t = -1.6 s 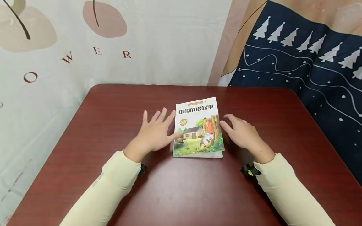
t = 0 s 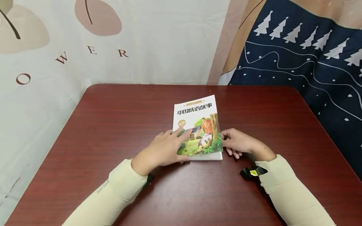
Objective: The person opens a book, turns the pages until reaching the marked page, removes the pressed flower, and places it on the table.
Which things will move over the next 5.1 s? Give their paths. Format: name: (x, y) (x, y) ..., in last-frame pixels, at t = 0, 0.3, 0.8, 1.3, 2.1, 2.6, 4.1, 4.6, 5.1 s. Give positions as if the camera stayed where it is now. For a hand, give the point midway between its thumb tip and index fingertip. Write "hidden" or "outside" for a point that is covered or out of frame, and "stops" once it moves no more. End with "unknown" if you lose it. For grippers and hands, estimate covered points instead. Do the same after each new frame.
illustrated Chinese storybook: (197, 128) (196, 127) (194, 128) (194, 128) (183, 126) (177, 126) (175, 128) stops
left hand: (186, 144) (185, 143) (179, 139) (170, 133) (149, 137) (136, 140) (131, 144) (137, 147) (160, 144)

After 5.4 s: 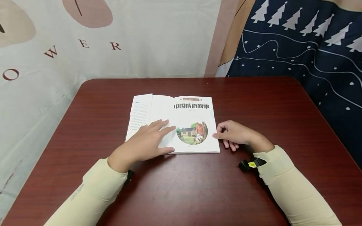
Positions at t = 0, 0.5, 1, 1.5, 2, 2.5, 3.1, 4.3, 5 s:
left hand: (169, 138) (181, 140) stops

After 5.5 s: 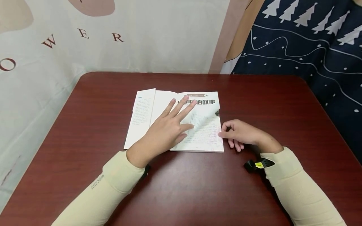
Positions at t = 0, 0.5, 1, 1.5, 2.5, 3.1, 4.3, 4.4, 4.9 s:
left hand: (184, 131) (183, 130) (180, 131) (178, 129) (176, 127) (173, 128) (186, 142) (185, 141) unknown

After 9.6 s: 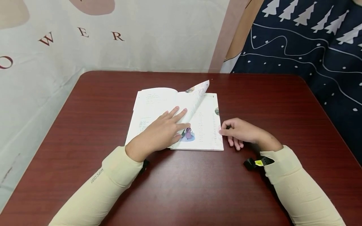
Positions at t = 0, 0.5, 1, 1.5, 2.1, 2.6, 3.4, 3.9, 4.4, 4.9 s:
left hand: (180, 131) (178, 129) (176, 128) (174, 127) (174, 127) (181, 132) (185, 141) (186, 141) (185, 141) (187, 131)

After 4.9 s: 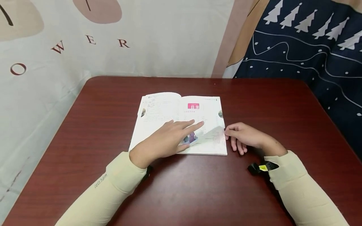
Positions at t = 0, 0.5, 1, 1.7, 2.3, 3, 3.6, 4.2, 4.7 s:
left hand: (191, 134) (191, 127) (190, 128) (183, 137) (183, 136) (183, 134) (183, 134) (182, 131) (180, 129)

